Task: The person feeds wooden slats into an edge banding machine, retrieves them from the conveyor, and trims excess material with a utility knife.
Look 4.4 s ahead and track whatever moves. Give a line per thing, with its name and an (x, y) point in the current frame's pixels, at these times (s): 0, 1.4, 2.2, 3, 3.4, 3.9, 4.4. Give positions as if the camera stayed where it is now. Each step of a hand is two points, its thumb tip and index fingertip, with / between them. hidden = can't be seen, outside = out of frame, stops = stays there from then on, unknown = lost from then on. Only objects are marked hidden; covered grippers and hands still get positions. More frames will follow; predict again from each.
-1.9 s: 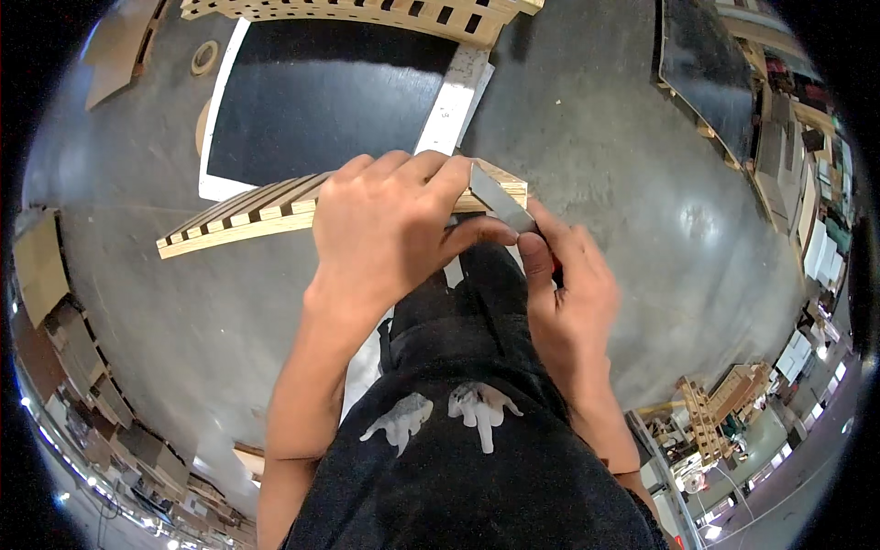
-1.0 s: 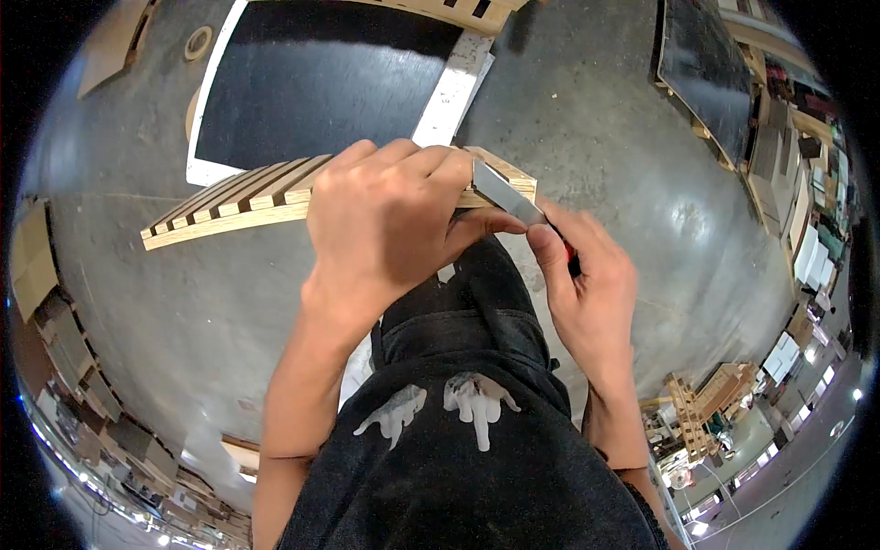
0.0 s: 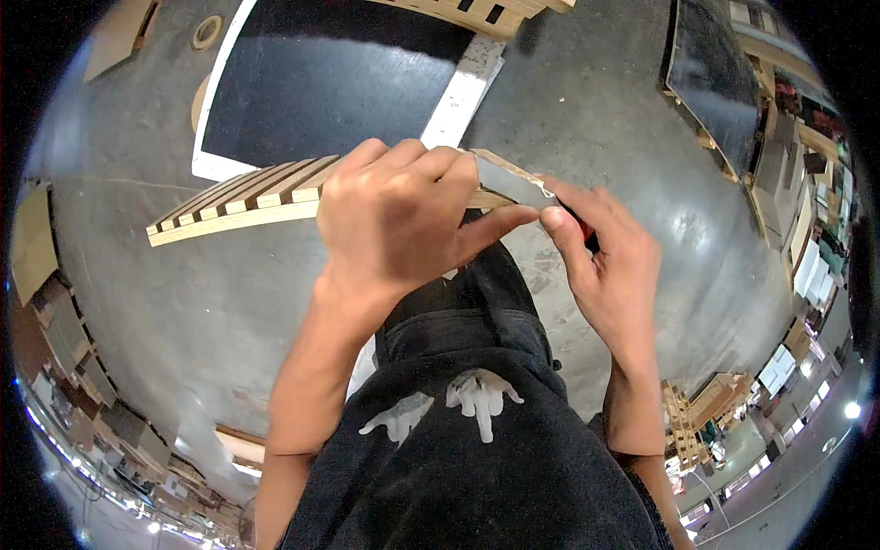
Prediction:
slatted wooden panel with black backing: (308, 191) (524, 381) (545, 422) (678, 376) (732, 347) (767, 266) (808, 126)
red and black utility knife: (553, 203) (619, 293) (663, 427) (777, 342) (787, 344) (807, 292) (838, 194)
left hand: (513, 217)/(452, 191) (560, 296)/(520, 285) (573, 362)/(552, 354) (714, 329)/(687, 321) (763, 304)/(740, 300) (798, 213)/(773, 213) (767, 37)/(764, 56)
right hand: (551, 211)/(552, 187) (600, 328)/(601, 295) (623, 448)/(623, 441) (744, 348)/(751, 344) (765, 363)/(770, 356) (806, 300)/(810, 275) (836, 200)/(835, 177)

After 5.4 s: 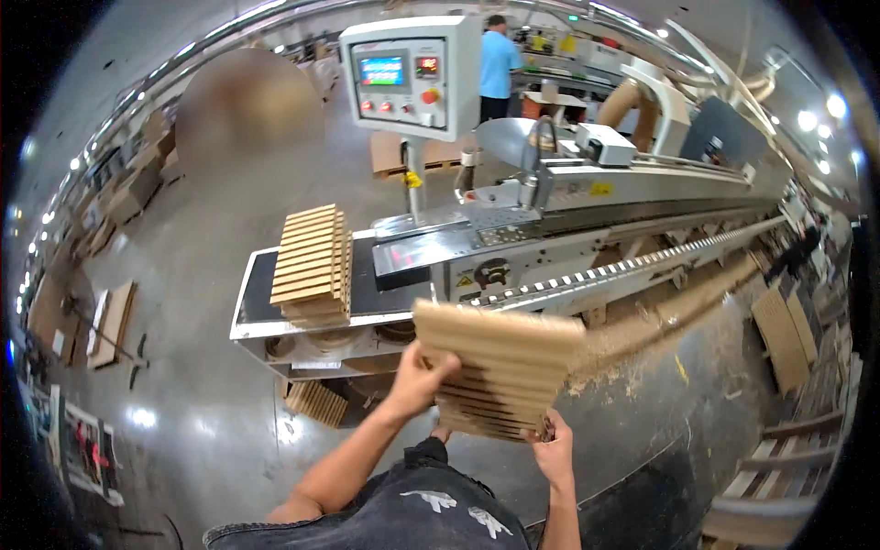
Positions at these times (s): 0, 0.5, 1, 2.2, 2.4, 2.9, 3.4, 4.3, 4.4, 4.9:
slatted wooden panel with black backing: (495, 371) (473, 301) (476, 308) (478, 300) (474, 289) (457, 265) (470, 287) (499, 278) (497, 281) (489, 281)
red and black utility knife: (545, 429) (546, 395) (504, 379) (495, 360) (498, 343) (428, 255) (404, 225) stops
left hand: (461, 355)/(450, 334) (449, 287)/(446, 286) (440, 272)/(431, 279) (377, 98)/(378, 89) (411, 200)/(410, 195) (427, 265)/(427, 265) (415, 247)/(407, 229) (481, 273)/(461, 273) (479, 276)/(458, 272) (475, 262)/(464, 257)
right hand: (521, 428)/(531, 403) (529, 396)/(553, 383) (491, 381)/(498, 386) (483, 359)/(491, 364) (489, 343)/(500, 348) (482, 286)/(503, 284) (465, 341)/(456, 353) (497, 323)/(488, 336) (497, 323)/(490, 333) (508, 339)/(500, 350)

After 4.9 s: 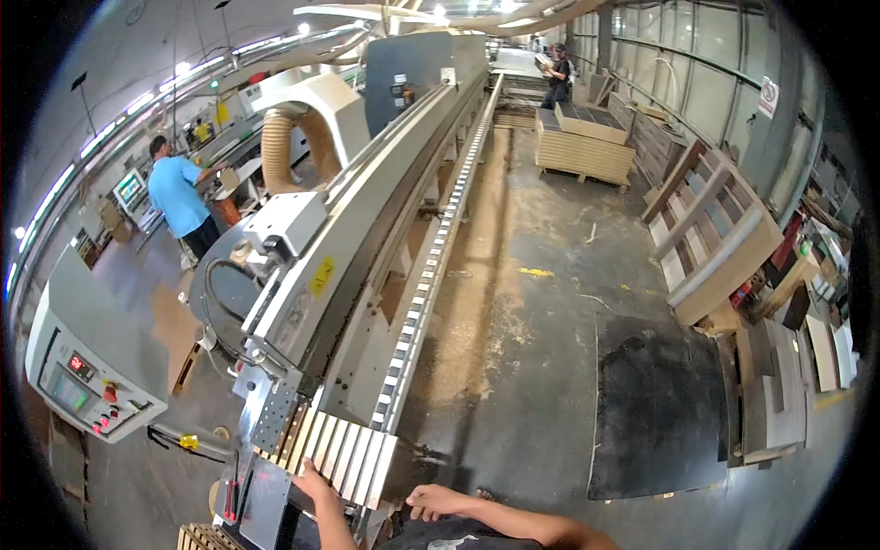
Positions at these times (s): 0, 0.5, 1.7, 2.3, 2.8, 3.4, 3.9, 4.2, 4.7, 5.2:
slatted wooden panel with black backing: (333, 455) (338, 453) (334, 456) (334, 457) (333, 457) (326, 462) (277, 477) (262, 473) (276, 442) (289, 409)
left hand: (306, 459)/(295, 459) (302, 455)/(295, 455) (305, 454)/(295, 457) (305, 454)/(298, 460) (305, 454)/(299, 462) (305, 460)/(297, 463) (315, 472)/(305, 482) (319, 471)/(315, 481) (318, 459)/(315, 468) (326, 438)/(321, 447)
right hand: (406, 499)/(411, 506) (498, 481)/(495, 483) (481, 493)/(480, 494) (481, 491)/(481, 492) (482, 491)/(481, 492) (442, 509)/(442, 510) (378, 501)/(386, 514) (376, 500)/(389, 520) (393, 490)/(410, 506) (401, 470)/(410, 479)

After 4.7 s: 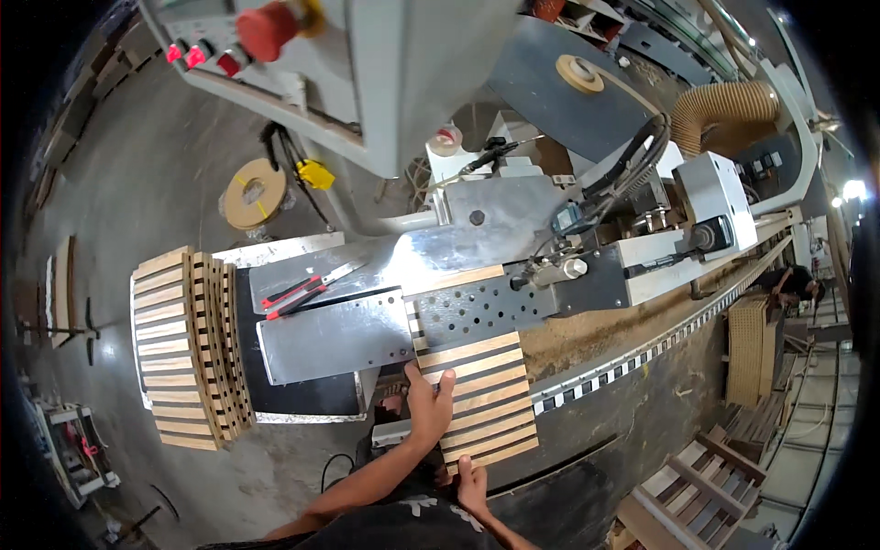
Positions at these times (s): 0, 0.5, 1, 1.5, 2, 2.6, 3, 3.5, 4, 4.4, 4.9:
slatted wooden panel with black backing: (474, 377) (537, 373) (645, 396) (673, 428) stops
slatted wooden panel with black backing: (171, 349) (171, 349) (171, 349) (171, 349) (171, 349) (162, 391) (197, 478) (235, 528) (389, 477) (394, 432) (395, 418)
left hand: (449, 371)/(426, 361) (478, 362)/(456, 349) (533, 328)/(489, 316) (483, 437)/(467, 406) (238, 479)/(229, 467) (204, 439)/(207, 431) (216, 502)/(204, 484) (224, 501)/(215, 469) (328, 418)/(316, 387) (387, 383)/(381, 369) (394, 376)/(369, 357)
right hand: (462, 455)/(449, 468) (485, 446)/(473, 448) (544, 409)/(529, 409) (593, 381)/(584, 370) (590, 393)/(578, 400) (333, 460)/(335, 456) (237, 426)/(245, 402) (314, 531)/(320, 508) (468, 481)/(466, 466) (414, 461)/(429, 455) (418, 453)/(443, 446)

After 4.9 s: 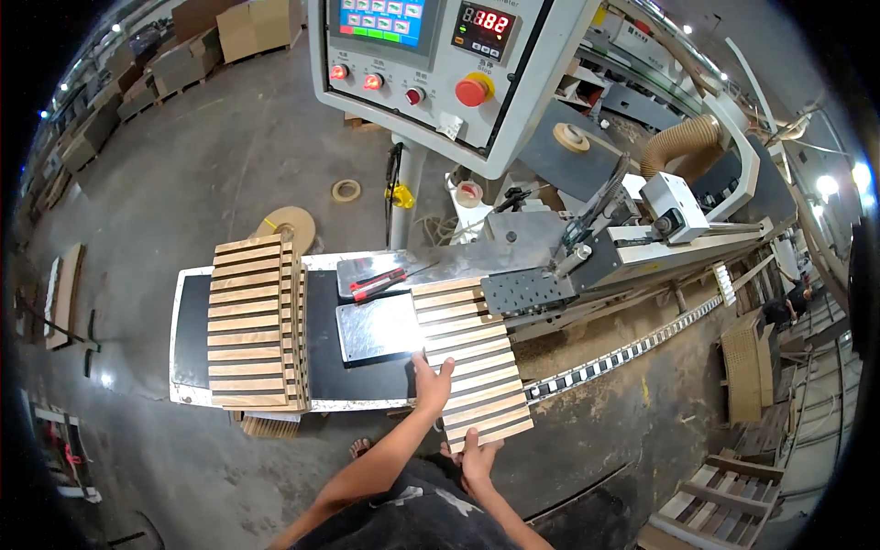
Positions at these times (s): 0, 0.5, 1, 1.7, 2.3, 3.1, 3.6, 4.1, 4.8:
slatted wooden panel with black backing: (472, 363) (524, 341) (580, 354) (650, 365) (661, 372) stops
slatted wooden panel with black backing: (247, 322) (247, 322) (247, 322) (247, 322) (247, 322) (243, 340) (290, 419) (362, 472) (464, 454)
left hand: (450, 359)/(424, 350) (480, 355)/(456, 340) (499, 347)/(472, 331) (563, 325)/(548, 322) (326, 421)/(295, 415) (243, 401)/(225, 396) (272, 443)/(283, 432) (322, 456)/(333, 442) (489, 455)/(498, 453)
right hand: (472, 427)/(490, 426) (494, 426)/(514, 423) (512, 412)/(523, 417) (577, 375)/(593, 381) (518, 480)/(516, 482) (321, 447)/(319, 441) (368, 458)/(369, 446) (451, 511)/(456, 508) (516, 468)/(504, 460)

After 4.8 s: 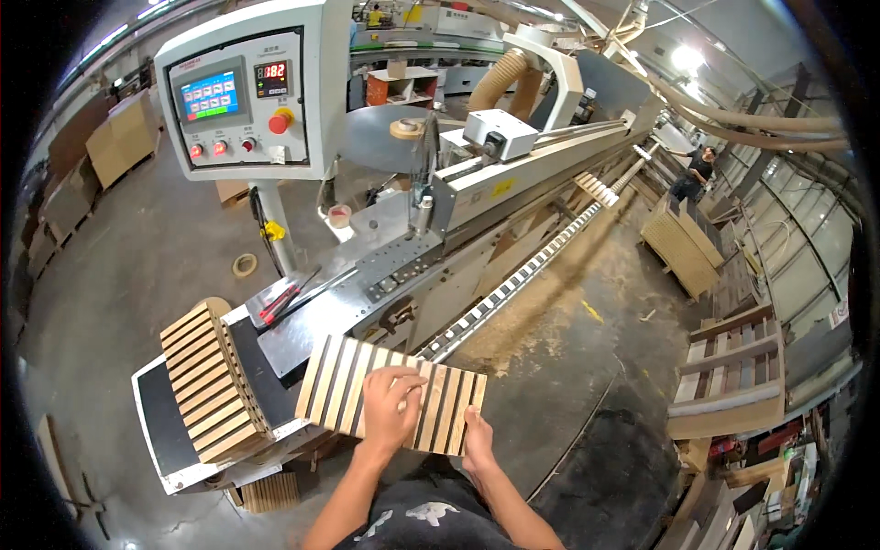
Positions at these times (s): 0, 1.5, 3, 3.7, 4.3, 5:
slatted wooden panel with black backing: (392, 395) (366, 291) (520, 258) stops
slatted wooden panel with black backing: (206, 382) (206, 382) (206, 382) (203, 394) (214, 455) (252, 447)
left hand: (416, 388)/(420, 381) (380, 333)/(359, 339) (447, 279)/(432, 278) (236, 426)/(221, 462) (228, 490)/(214, 493) (253, 516)/(238, 487)
right hand: (471, 407)/(459, 408) (424, 376)/(437, 399) (525, 315)/(515, 329) (455, 412)/(458, 414) (317, 461)/(318, 455) (318, 433)/(307, 406)

